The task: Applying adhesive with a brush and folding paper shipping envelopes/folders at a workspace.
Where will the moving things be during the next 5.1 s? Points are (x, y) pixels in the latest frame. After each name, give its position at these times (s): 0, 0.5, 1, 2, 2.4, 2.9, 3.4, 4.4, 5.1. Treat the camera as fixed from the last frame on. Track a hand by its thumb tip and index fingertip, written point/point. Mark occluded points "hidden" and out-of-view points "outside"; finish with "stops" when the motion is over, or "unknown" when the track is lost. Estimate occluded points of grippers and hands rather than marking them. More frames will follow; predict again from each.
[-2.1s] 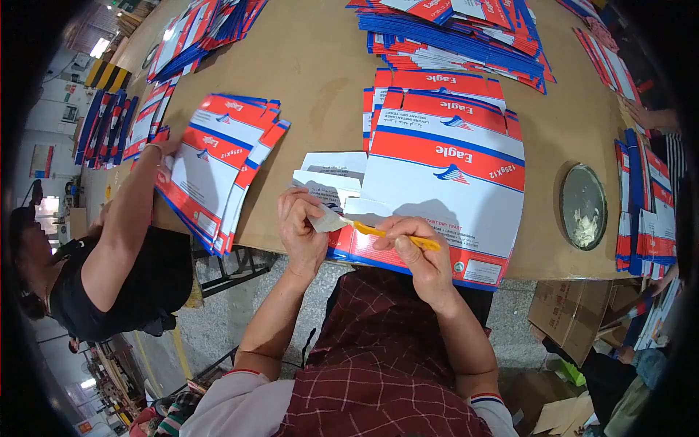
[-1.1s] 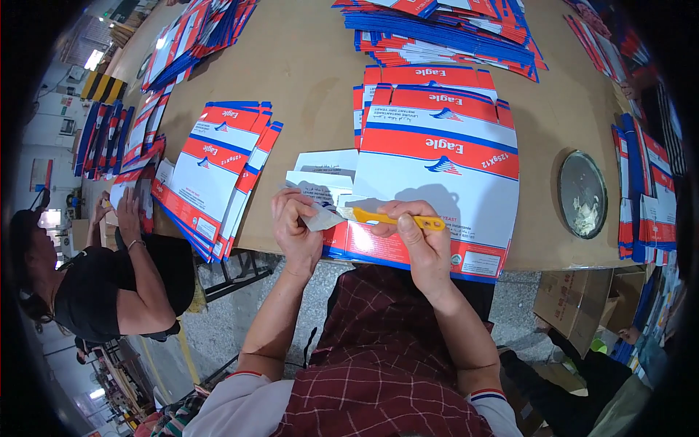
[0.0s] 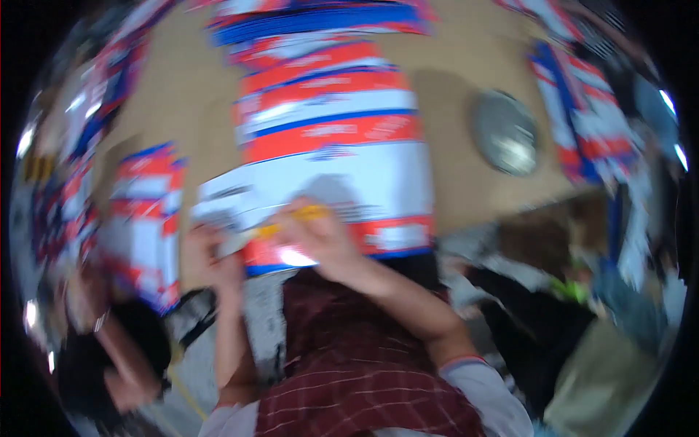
yellow-handled glue brush: (282, 225) (267, 223) (272, 236) (267, 241) (262, 245) (302, 236) (494, 170) (486, 174) (486, 174)
stack of flat red, white and blue Eagle cartons: (328, 169) (303, 162) (325, 169) (327, 166) (325, 167) (324, 158) (336, 158) (308, 170) (331, 120)
left hand: (229, 235)/(221, 238) (202, 236)/(196, 241) (229, 240)/(222, 245) (233, 234)/(223, 241) (230, 237)/(222, 243) (219, 238)/(214, 237) (238, 216)/(242, 206) (249, 221)/(238, 203) (211, 207)/(192, 162)
right hand: (284, 219)/(278, 223) (251, 215)/(250, 220) (292, 223)/(285, 230) (283, 234)/(284, 238) (277, 241)/(281, 242) (312, 232)/(310, 231) (488, 179)/(486, 163) (395, 148)/(389, 139) (414, 131)/(409, 98)

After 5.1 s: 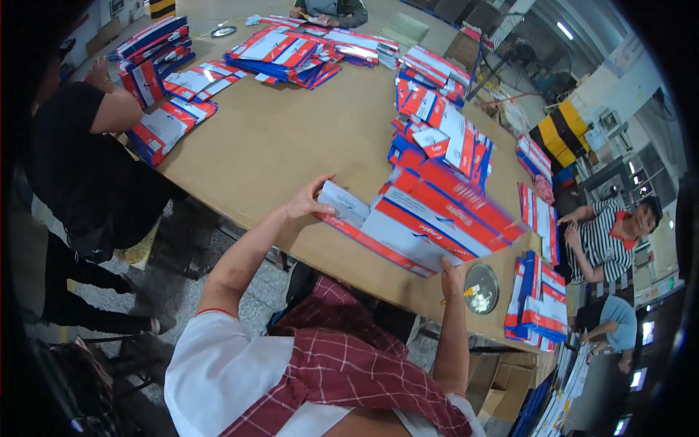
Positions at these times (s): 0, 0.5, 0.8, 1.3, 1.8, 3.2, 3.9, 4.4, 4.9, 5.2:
stack of flat red, white and blue Eagle cartons: (421, 227) (430, 233) (426, 227) (377, 232) (409, 232) (393, 236) (380, 221) (410, 233) (417, 230) (420, 229)
left hand: (334, 209)/(336, 178) (358, 212)/(352, 188) (346, 209)/(340, 195) (310, 215)/(311, 202) (328, 225)/(327, 222) (323, 222)/(319, 201) (310, 215)/(310, 200) (332, 222)/(325, 200) (340, 219)/(330, 197) (345, 219)/(335, 197)
right hand: (446, 257)/(451, 243) (440, 266)/(443, 253) (426, 261)/(432, 247) (400, 278)/(410, 263) (411, 280)/(417, 265) (403, 282)/(412, 267) (396, 276)/(406, 259) (407, 281)/(417, 270) (411, 277)/(423, 260) (414, 277)/(422, 261)

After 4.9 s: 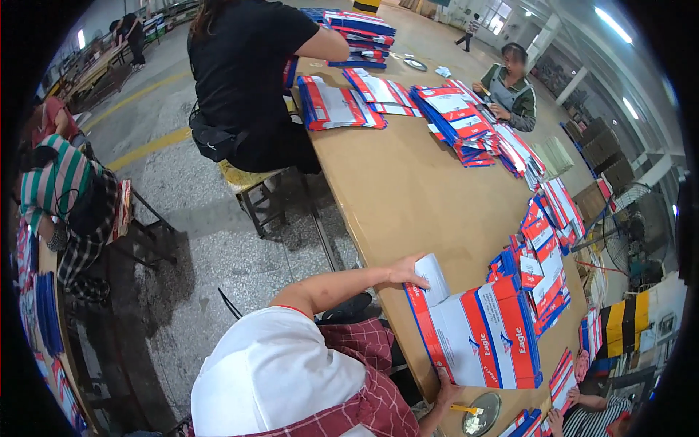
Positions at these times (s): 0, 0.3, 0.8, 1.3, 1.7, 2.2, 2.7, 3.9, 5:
stack of flat red, white and blue Eagle cartons: (475, 336) (478, 338) (480, 335) (476, 331) (453, 318) (458, 321) (454, 319) (453, 324) (451, 313)
left hand: (428, 286)/(431, 264) (431, 290)/(435, 267) (432, 288)/(434, 267) (426, 286)/(428, 266) (410, 274)/(418, 259) (416, 275)/(423, 254) (412, 274)/(419, 255) (413, 275)/(420, 256) (408, 277)/(418, 263)
right hand: (441, 370)/(459, 363) (443, 372)/(457, 364) (446, 372)/(460, 363) (435, 368)/(453, 363) (432, 364)/(447, 358) stops

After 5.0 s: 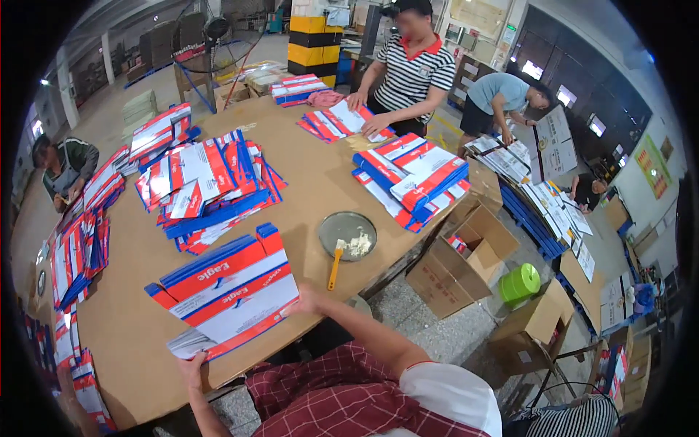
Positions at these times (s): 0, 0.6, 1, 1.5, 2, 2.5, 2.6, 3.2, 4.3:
stack of flat red, white and blue Eagle cartons: (232, 299) (227, 297) (250, 297) (246, 306) (241, 308) (234, 314) (244, 310) (249, 341) (237, 343)
left hand: (204, 352)/(190, 339) (208, 359)/(189, 345) (219, 359)/(193, 343) (222, 349)/(199, 341) (201, 350)/(174, 339) (191, 371)/(176, 361) (210, 380)/(206, 375) (242, 366)/(240, 360) (209, 377)/(215, 363)
right hand: (286, 314)/(281, 294) (285, 315)/(278, 295) (256, 319)/(243, 316) (250, 311)/(242, 313) (286, 305)/(289, 304) (286, 303)/(287, 307) (292, 304)/(292, 307) (294, 360)/(288, 355) (285, 365)/(272, 353)

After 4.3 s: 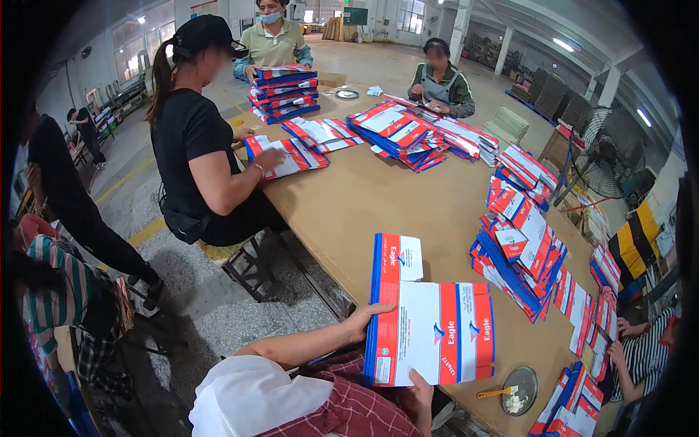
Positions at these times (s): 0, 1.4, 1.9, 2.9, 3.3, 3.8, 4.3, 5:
stack of flat red, white and blue Eagle cartons: (426, 328) (414, 334) (414, 334) (417, 338) (417, 337) (412, 340) (419, 335) (430, 335)
right hand: (411, 372)/(415, 358) (398, 367)/(394, 356) (399, 367)/(393, 355) (401, 370)/(397, 359) (401, 368)/(398, 357) (404, 391)/(405, 385) outside/(491, 432) (418, 385)/(412, 368)

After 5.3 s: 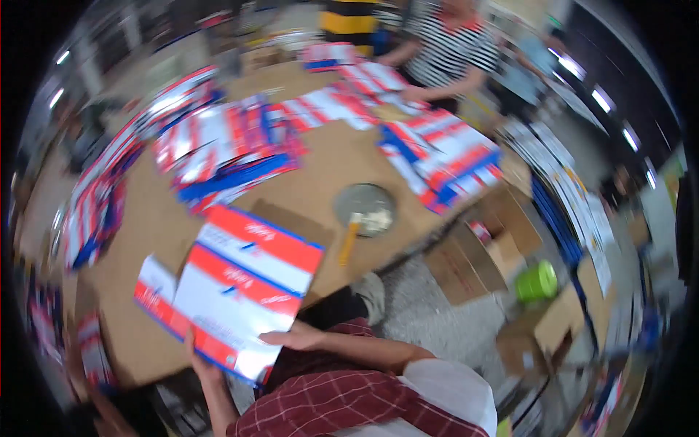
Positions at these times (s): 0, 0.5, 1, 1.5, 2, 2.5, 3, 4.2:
stack of flat red, white and blue Eagle cartons: (235, 293) (297, 267) (314, 264) (462, 153) (485, 137) (473, 155) (467, 157) (461, 154)
left hand: (193, 328)/(203, 314) (214, 289)/(227, 277) (234, 278)/(245, 269) (295, 198)/(284, 187) (264, 245)/(253, 235) stops
right hand: (268, 338)/(260, 320) (306, 334)/(299, 307) (325, 325)/(317, 305) (460, 199)/(461, 185) (472, 139)/(473, 139) (452, 152)/(453, 154) (453, 154)/(445, 153) (433, 142)/(430, 139)

